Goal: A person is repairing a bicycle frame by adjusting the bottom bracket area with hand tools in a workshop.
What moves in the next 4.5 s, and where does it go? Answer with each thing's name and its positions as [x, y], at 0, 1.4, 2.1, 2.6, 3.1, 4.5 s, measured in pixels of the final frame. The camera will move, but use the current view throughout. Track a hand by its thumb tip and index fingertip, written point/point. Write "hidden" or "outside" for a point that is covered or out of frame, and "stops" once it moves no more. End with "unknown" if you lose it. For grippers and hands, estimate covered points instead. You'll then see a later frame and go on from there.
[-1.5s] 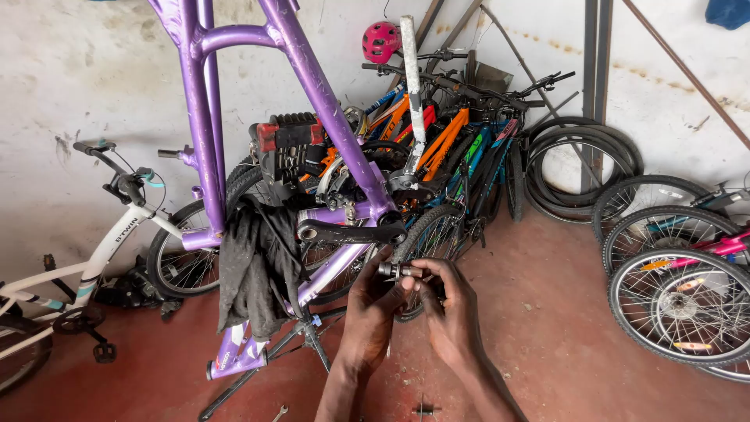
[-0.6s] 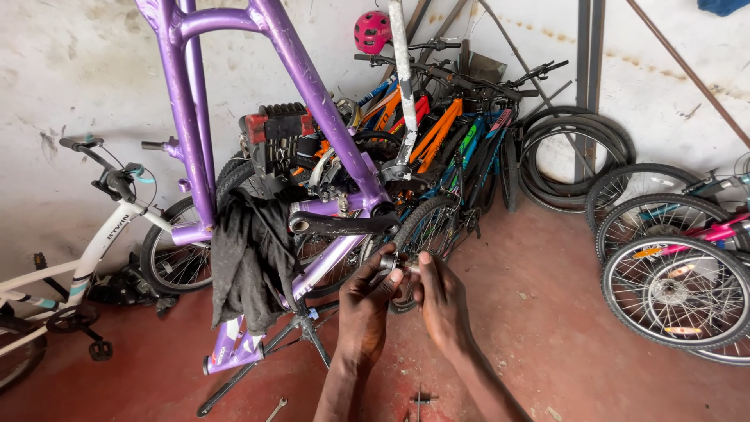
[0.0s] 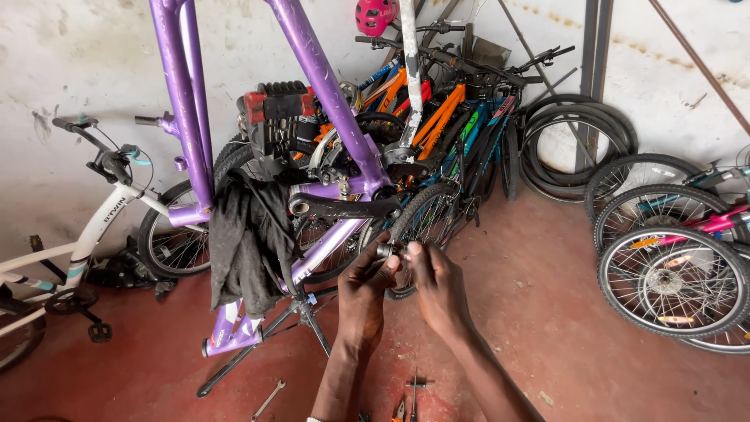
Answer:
left hand: [396, 263]/[386, 233] [390, 249]/[400, 236] [384, 246]/[394, 232] [380, 248]/[389, 234] [386, 249]/[386, 242] [382, 239]/[384, 234]

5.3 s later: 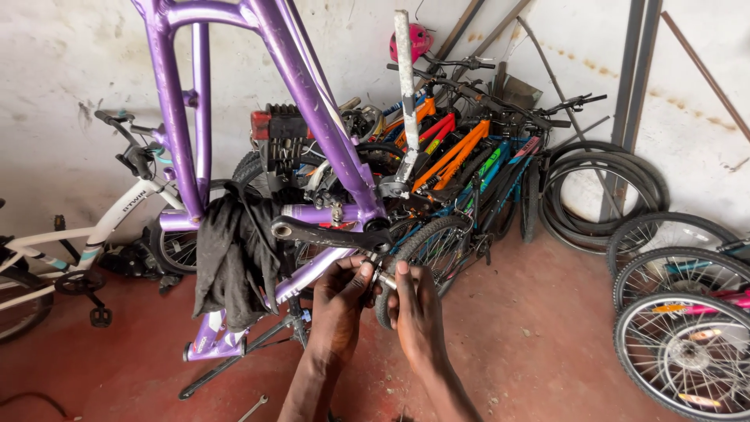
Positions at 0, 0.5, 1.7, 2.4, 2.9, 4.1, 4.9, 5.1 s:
metal crank puller: [384, 278] [385, 276] [381, 284] [371, 283] [372, 289] [366, 279] [372, 276] [377, 276]
flat black wrench: [371, 285] [372, 285] [372, 330] [379, 336] [375, 339] [371, 317] [373, 288] [376, 289]
left hand: [366, 270]/[369, 263] [365, 270]/[369, 264] [365, 284]/[373, 273] [348, 279]/[363, 278] [348, 283]/[366, 274] [351, 297]/[356, 268] [375, 301]/[362, 267] [382, 303]/[365, 269]
right hand: [405, 269]/[394, 281] [409, 269]/[398, 276] [420, 302]/[417, 291] [408, 276]/[397, 264] [385, 302]/[382, 282] [372, 298]/[385, 270] [386, 309]/[379, 256] [391, 298]/[385, 260]

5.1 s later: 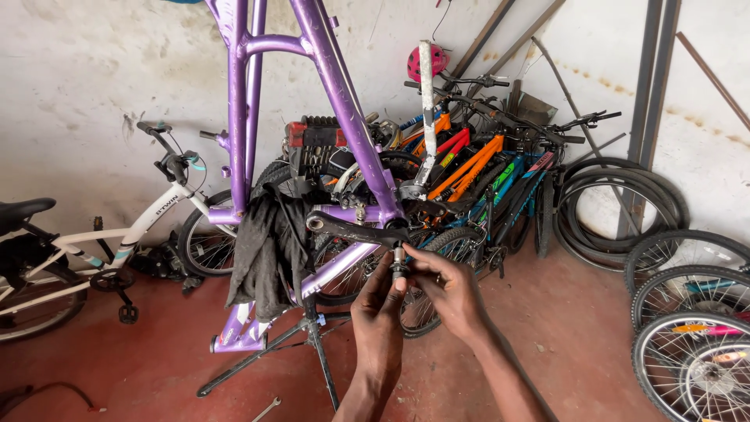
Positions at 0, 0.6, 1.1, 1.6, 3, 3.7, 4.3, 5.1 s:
flat black wrench: [400, 272] [400, 266] [392, 276] [356, 266] [445, 240] [447, 239] [446, 260] [387, 287]
left hand: [405, 284]/[389, 256] [401, 275]/[394, 254] [384, 295]/[392, 288] [367, 268]/[358, 273] [382, 223]/[383, 255] [375, 228]/[390, 245] [380, 226]/[411, 241] [379, 288]/[388, 280]
right hand: [412, 283]/[407, 247] [418, 275]/[406, 251] [402, 281]/[411, 258] [398, 277]/[417, 251] [399, 264]/[406, 269] [408, 247]/[417, 259] [419, 255]/[418, 268] [390, 264]/[393, 279]

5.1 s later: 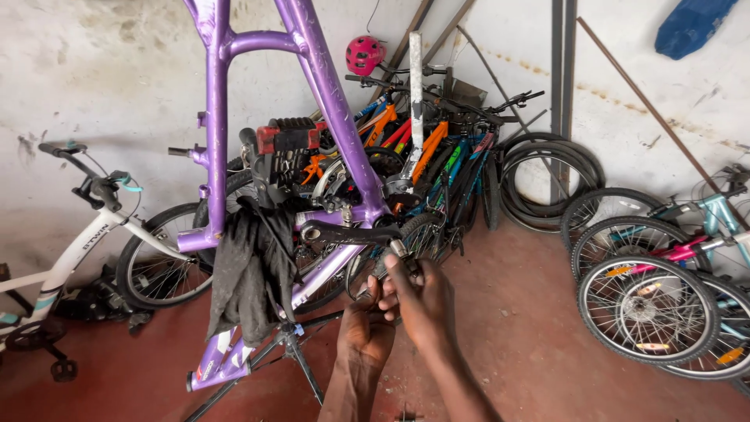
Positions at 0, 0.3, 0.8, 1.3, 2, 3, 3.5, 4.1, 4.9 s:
metal crank puller: [401, 252] [399, 256] [391, 266] [392, 264] [396, 249] hidden hidden hidden hidden
flat black wrench: [384, 285] [355, 272] [345, 269] [347, 269] [321, 300] [301, 246] stops
left hand: [372, 288]/[380, 278] [347, 275]/[347, 278] [335, 270]/[336, 273] [337, 267]/[342, 259] [298, 284]/[305, 286] [347, 226]/[318, 230] stops
right hand: [391, 262]/[394, 276] [388, 265]/[393, 282] [393, 256]/[397, 257] [396, 244]/[394, 256] [394, 241]/[396, 240] [388, 246]/[395, 246] [384, 248]/[394, 245] [384, 254]/[393, 243] [396, 238]/[389, 251]

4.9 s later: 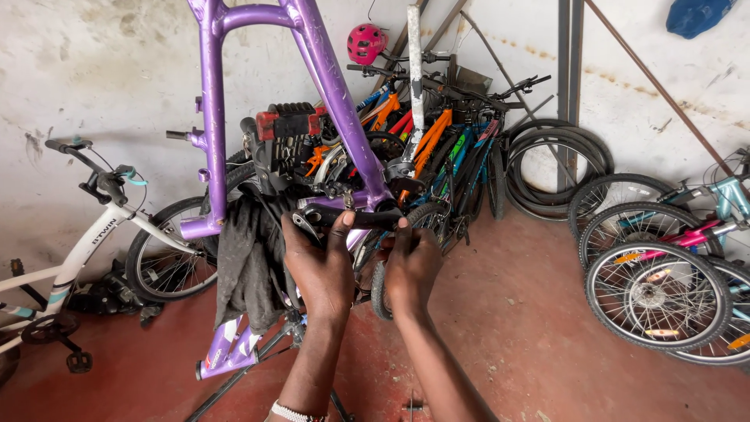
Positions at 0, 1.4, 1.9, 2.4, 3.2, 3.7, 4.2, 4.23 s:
flat black wrench: [307, 229] [309, 232] [307, 233] [308, 234] [366, 270] [388, 284] stops
left hand: [353, 207]/[324, 217] [353, 209]/[325, 218] [352, 209]/[325, 218] [350, 209]/[323, 218] [341, 262]/[366, 270] [367, 275]/[392, 279] stops
right hand: [405, 223]/[397, 237] [409, 225]/[385, 244] [405, 226]/[386, 248] [409, 226]/[388, 243] [397, 258]/[399, 263] [387, 252]/[410, 238] stops

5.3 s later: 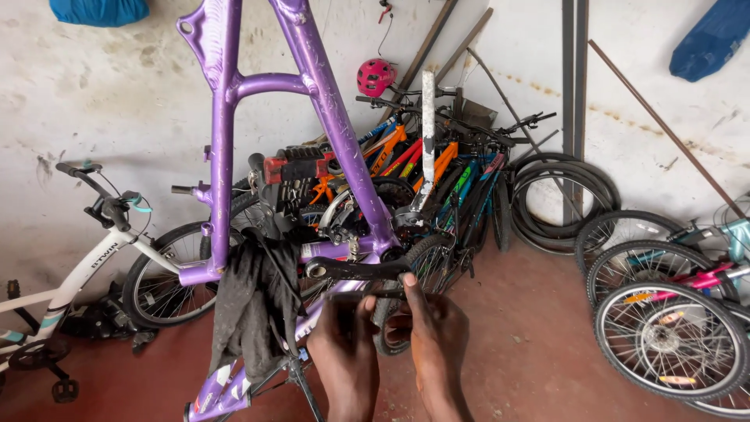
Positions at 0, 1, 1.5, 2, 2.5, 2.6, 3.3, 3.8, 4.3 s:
flat black wrench: [366, 295] [368, 295] [369, 295] [407, 264] [418, 295] [421, 296] [368, 305] [446, 247] [409, 296]
left hand: [372, 301]/[370, 308] [370, 318]/[412, 318] [360, 289]/[362, 295] [357, 312]/[387, 324] [411, 315]/[409, 320] [407, 314]/[405, 317] [370, 305]/[348, 315] [347, 290]/[359, 302] [382, 330]/[402, 327]
right hand: [411, 281]/[407, 305] [405, 298]/[410, 296] [388, 325]/[428, 284] [399, 281]/[421, 306] [428, 273]/[407, 294] [421, 282]/[416, 293] [392, 312]/[413, 273] [419, 270]/[411, 287] [409, 297]/[396, 286]

